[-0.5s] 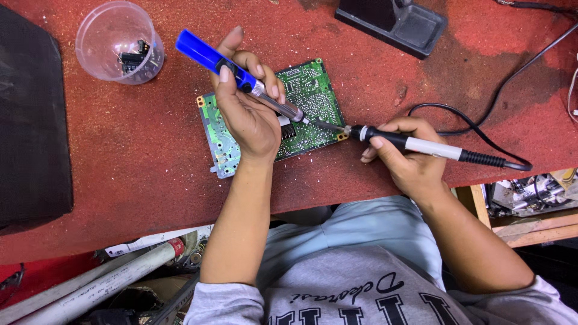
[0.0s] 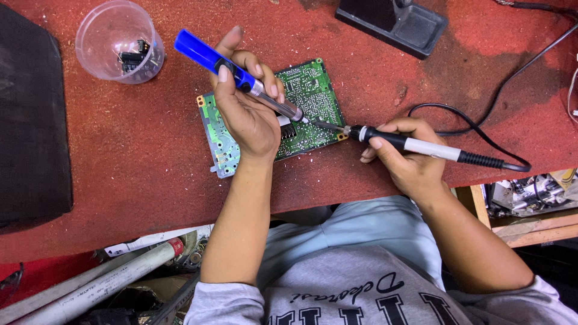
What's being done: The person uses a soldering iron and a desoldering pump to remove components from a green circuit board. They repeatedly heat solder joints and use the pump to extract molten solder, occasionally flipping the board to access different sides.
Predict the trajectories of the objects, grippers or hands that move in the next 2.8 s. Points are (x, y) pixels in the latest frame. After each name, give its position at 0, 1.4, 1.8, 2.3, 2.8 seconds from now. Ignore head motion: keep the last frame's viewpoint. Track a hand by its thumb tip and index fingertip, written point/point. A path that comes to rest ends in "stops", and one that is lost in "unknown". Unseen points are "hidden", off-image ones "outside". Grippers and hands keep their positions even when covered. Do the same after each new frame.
blue and silver desoldering pump: (241, 78) (237, 79) (219, 141) (308, 180) (297, 181)
black and white soldering iron: (403, 143) (402, 143) (408, 143) (394, 145) (356, 142)
left hand: (226, 69)/(239, 36) (220, 69)/(231, 35) (220, 144)/(251, 112) (333, 184)/(346, 165) (328, 186)/(321, 163)
right hand: (373, 140)/(388, 131) (372, 140)/(385, 132) (372, 142)/(386, 130) (357, 145)/(368, 134) (342, 144)/(338, 135)

